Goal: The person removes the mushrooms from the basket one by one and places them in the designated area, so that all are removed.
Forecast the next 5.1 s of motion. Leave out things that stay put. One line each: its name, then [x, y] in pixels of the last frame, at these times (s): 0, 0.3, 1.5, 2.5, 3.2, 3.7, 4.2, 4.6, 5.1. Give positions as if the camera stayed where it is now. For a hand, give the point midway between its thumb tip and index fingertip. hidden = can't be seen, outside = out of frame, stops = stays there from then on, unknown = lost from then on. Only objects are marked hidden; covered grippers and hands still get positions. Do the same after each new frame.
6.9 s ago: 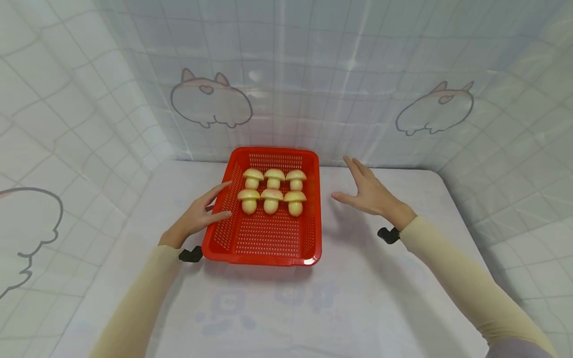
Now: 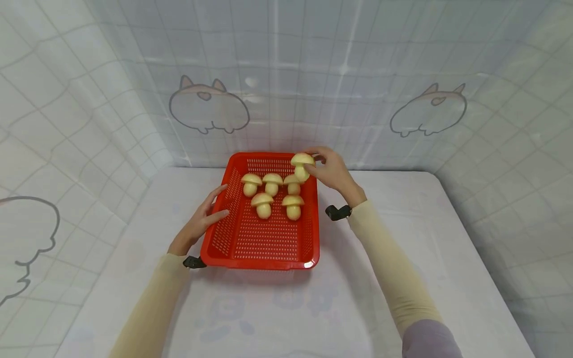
cream toy mushroom: [303, 165] [322, 163] [349, 190] [353, 191] stops
right hand: [297, 159] [319, 158] [347, 185] [352, 185] [350, 185] [348, 184] [350, 181] [349, 185] [350, 177]

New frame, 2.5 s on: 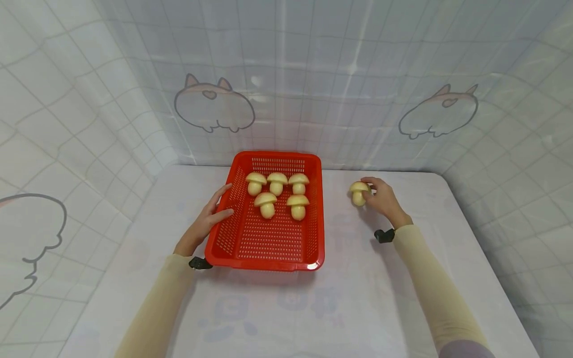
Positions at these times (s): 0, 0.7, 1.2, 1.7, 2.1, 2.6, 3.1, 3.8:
right hand: [357, 187] [355, 186] [354, 185] [356, 182] [355, 186] [356, 178] [335, 173] [291, 170]

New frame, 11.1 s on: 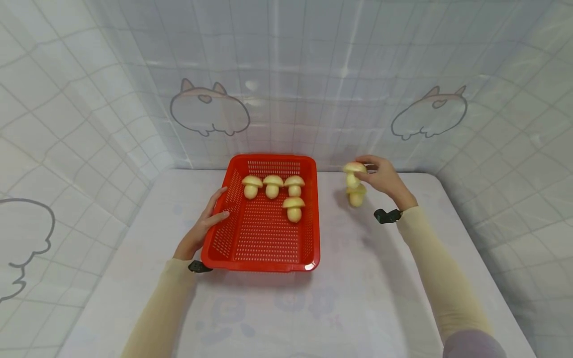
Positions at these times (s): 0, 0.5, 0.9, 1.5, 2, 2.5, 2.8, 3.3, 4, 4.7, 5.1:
cream toy mushroom: [355, 174] [370, 179] [378, 184] [380, 195] stops
right hand: [349, 167] [365, 172] [373, 177] [375, 187] [373, 191] [373, 188] [374, 187] [373, 178] [342, 167] [303, 164] [287, 169]

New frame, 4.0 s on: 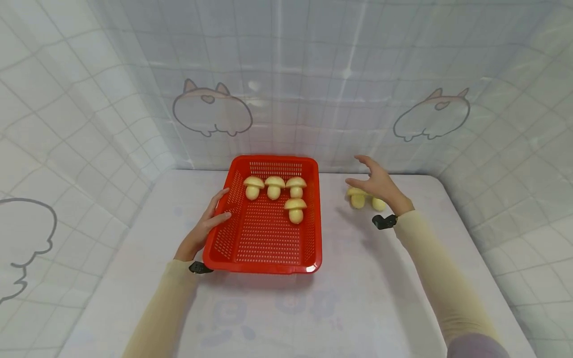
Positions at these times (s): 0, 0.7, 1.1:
right hand: [345, 169] [305, 165] [289, 170]

